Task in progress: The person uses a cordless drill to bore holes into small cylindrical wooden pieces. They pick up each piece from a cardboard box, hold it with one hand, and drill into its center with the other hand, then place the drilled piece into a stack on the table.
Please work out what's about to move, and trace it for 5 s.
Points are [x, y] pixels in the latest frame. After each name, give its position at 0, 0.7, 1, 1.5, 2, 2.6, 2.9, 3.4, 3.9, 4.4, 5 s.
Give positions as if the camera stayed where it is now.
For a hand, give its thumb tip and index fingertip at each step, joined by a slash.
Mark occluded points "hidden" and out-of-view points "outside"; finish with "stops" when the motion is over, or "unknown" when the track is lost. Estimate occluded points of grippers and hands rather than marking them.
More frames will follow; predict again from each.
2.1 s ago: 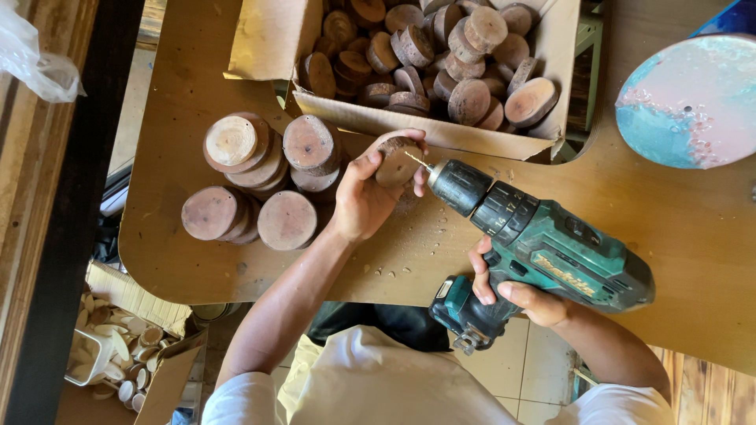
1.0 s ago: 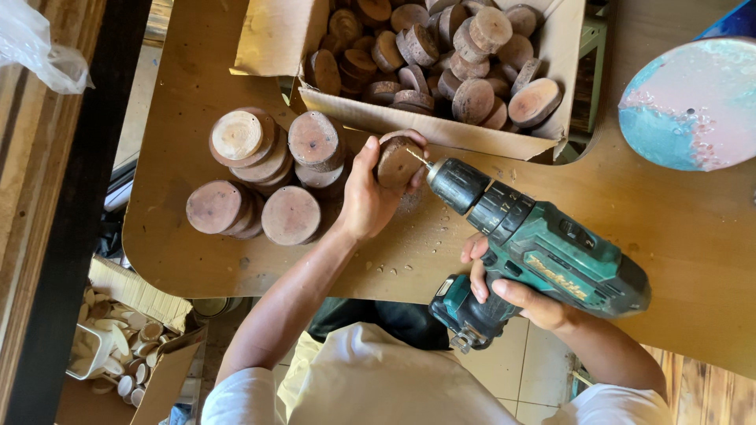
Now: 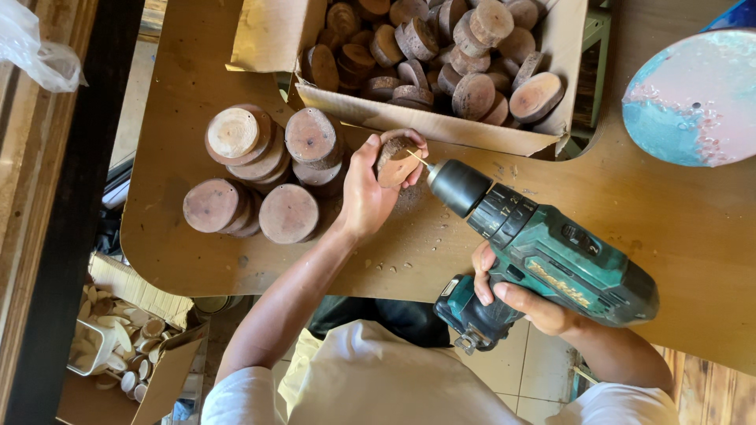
green cordless drill: [540, 254] [539, 254] [538, 253] [537, 253] [535, 247] [532, 240] [532, 239] [527, 231] [521, 230] [522, 234] [531, 221]
left hand: [380, 135]/[420, 144] [385, 139]/[422, 147] [388, 139]/[423, 148] [388, 141]/[424, 147] [389, 146]/[426, 145] [390, 146]/[429, 148] [390, 145]/[431, 149] [381, 148]/[423, 149] [374, 154]/[416, 151] [375, 156]/[415, 151] [402, 171]/[416, 128]
right hand: [498, 290]/[485, 268] [498, 289]/[485, 268] [498, 290]/[485, 267] [497, 289]/[481, 267] [498, 288]/[481, 266] [503, 285]/[482, 265] [503, 285]/[482, 265] [508, 277]/[483, 259] [504, 278]/[480, 261] [499, 281]/[477, 262] [513, 271]/[488, 252]

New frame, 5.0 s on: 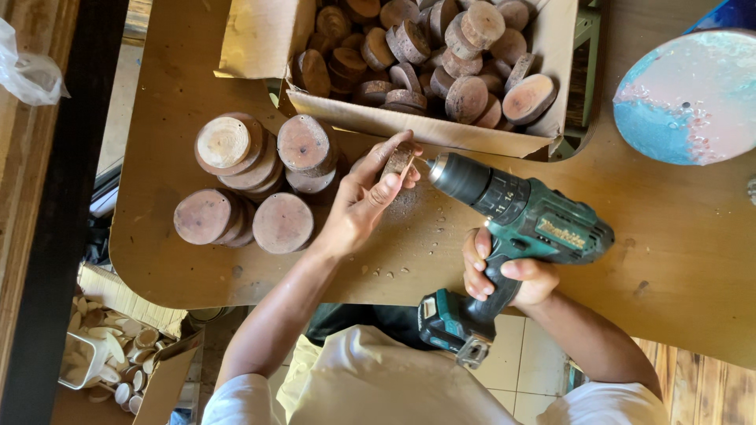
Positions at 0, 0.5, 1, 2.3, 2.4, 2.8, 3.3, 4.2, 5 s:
round wooden disc: [398, 165] [397, 170] [399, 171] [407, 182] [409, 183] [404, 179] [408, 179] [405, 175] [405, 174]
left hand: [396, 179]/[408, 134] [399, 185]/[412, 139] [403, 193]/[413, 140] [412, 199]/[425, 148] [413, 200]/[426, 147] [406, 192]/[421, 145] [411, 197]/[426, 149] [403, 187]/[420, 143] [401, 186]/[420, 144]

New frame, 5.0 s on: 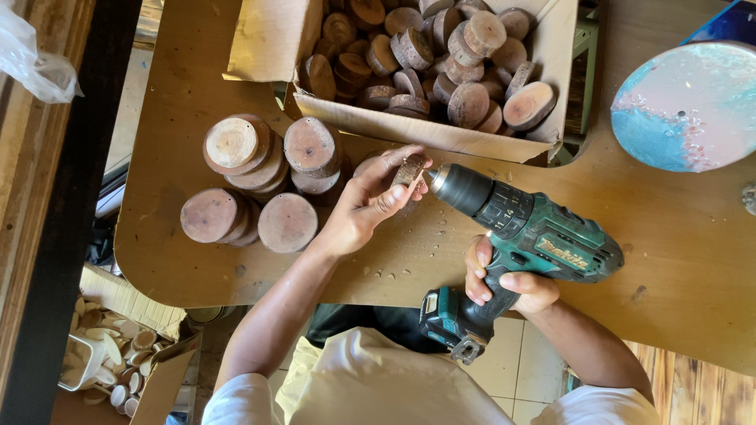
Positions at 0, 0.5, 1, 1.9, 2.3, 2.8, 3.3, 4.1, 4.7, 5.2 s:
green cordless drill: [528, 238] [528, 238] [529, 237] [529, 237] [566, 224] [559, 196] [561, 187] stops
round wooden disc: [410, 174] [414, 177] [413, 175] [411, 174] [388, 169] [393, 196] [358, 246] [389, 181] [383, 182] [375, 184]
left hand: [406, 185]/[425, 145] [412, 190]/[430, 148] [413, 188]/[429, 148] [409, 184]/[425, 144] [359, 160]/[405, 136] [389, 211]/[400, 179] [371, 273]/[350, 217] [412, 206]/[365, 157] [409, 203]/[356, 154] [400, 212]/[339, 165]
right hand: [506, 287]/[483, 268] [505, 286]/[482, 266] [505, 285]/[483, 266] [505, 285]/[483, 266] [536, 269]/[510, 238] [543, 232]/[517, 201] [548, 222]/[522, 190] stops

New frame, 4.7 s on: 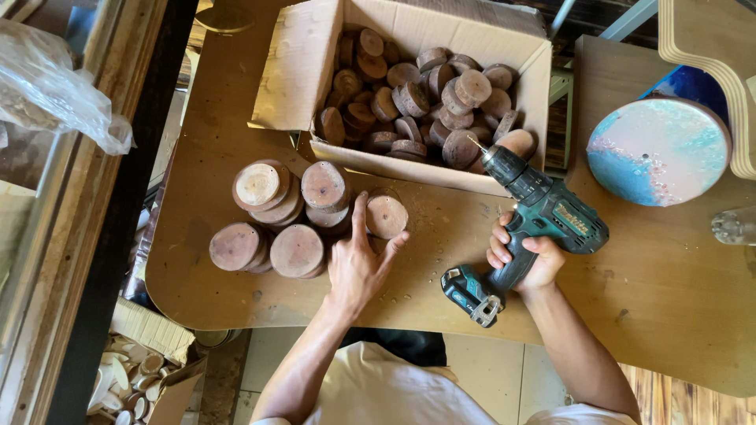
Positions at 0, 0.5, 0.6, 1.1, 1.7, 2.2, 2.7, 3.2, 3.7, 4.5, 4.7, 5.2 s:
green cordless drill: [540, 217] [540, 217] [541, 217] [541, 217] [541, 210] [541, 209] [541, 209] [539, 211] [539, 216] [534, 255] [520, 253] [520, 259]
round wooden disc: hidden hidden hidden hidden hidden [381, 104] [381, 93] [427, 73] [424, 178] [397, 186] [399, 186] [406, 195]
left hand: [407, 235]/[361, 192] [400, 243]/[347, 202] [399, 253]/[349, 209] [420, 112]/[407, 86] [380, 97]/[375, 93] [380, 103]/[380, 94] [377, 87]/[380, 89] [437, 61]/[436, 49] [431, 172]/[437, 144] [376, 173]/[412, 152] [377, 174]/[413, 156] [386, 180]/[421, 166]
right hand: [530, 250]/[505, 222] [528, 249]/[505, 221] [528, 249]/[505, 221] [526, 250]/[503, 221] [526, 244]/[500, 217] [528, 239]/[501, 214] [528, 240]/[501, 214] [526, 242]/[499, 217] [527, 241]/[499, 216] [511, 300]/[485, 266] [500, 298]/[475, 264] [502, 302]/[475, 268]

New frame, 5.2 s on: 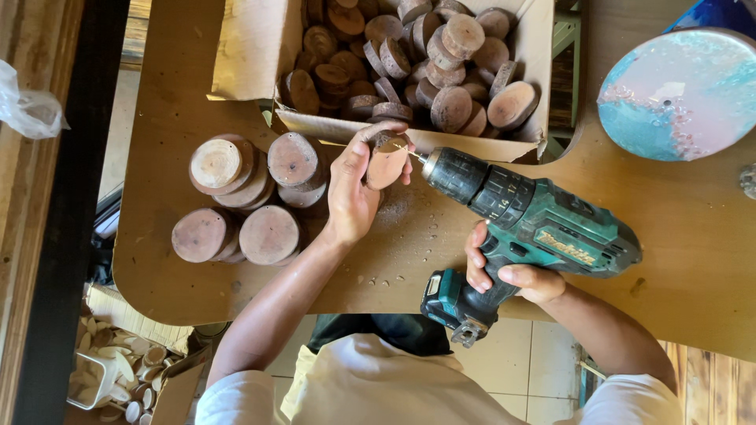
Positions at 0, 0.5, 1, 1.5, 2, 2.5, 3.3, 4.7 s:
green cordless drill: [524, 228] [526, 234] [523, 234] [534, 230] [489, 247] [511, 226] [523, 222] [490, 232]
round wooden disc: [386, 161] [390, 163] [388, 164] [393, 167] [348, 223] [370, 183] [385, 167] [361, 200]
left hand: [360, 144]/[403, 124] [369, 146]/[409, 130] [366, 143]/[410, 138] [371, 147]/[412, 149] [322, 212]/[366, 203] [354, 166]/[387, 157] [365, 149]/[405, 138] [348, 199]/[369, 169]
right hand: [505, 278]/[473, 242] [504, 282]/[474, 244] [502, 279]/[472, 246] [516, 279]/[481, 250] [492, 298]/[455, 277] [503, 277]/[464, 249] [510, 273]/[475, 242] [488, 281]/[449, 254]

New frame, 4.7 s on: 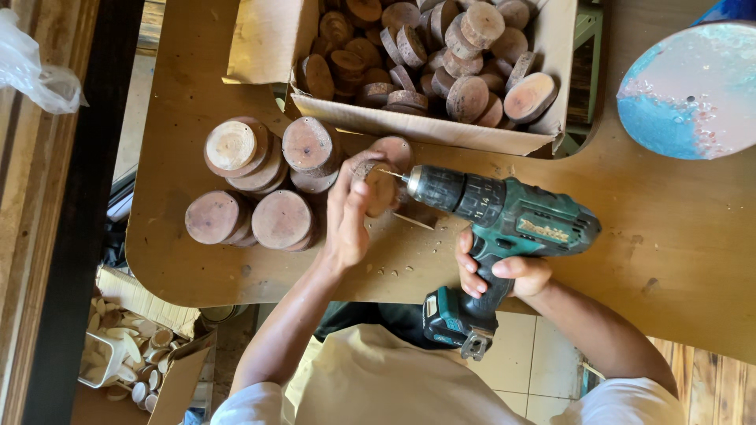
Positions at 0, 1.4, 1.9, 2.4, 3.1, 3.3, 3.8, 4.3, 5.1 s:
green cordless drill: [502, 226] [540, 183] [536, 185] [514, 232] [494, 229] [494, 228] [495, 230] stops
round wooden disc: [416, 215] [398, 171] [394, 157] stops
round wooden disc: [374, 188] [362, 180] [373, 176] [364, 194] stops
left hand: [362, 186]/[383, 157] [379, 174]/[372, 158] [386, 174]/[369, 146] [344, 182]/[371, 161] [340, 185]/[370, 167] [341, 184]/[370, 167] [339, 185]/[370, 168] [336, 187]/[362, 178] [341, 187]/[364, 177]
right hand: [498, 275]/[460, 246] [529, 229]/[497, 196] [527, 231]/[494, 198] [509, 285]/[470, 253] [493, 279]/[457, 252] [495, 277]/[458, 251] [494, 280]/[458, 254] [492, 282]/[457, 257] [489, 281]/[461, 262]

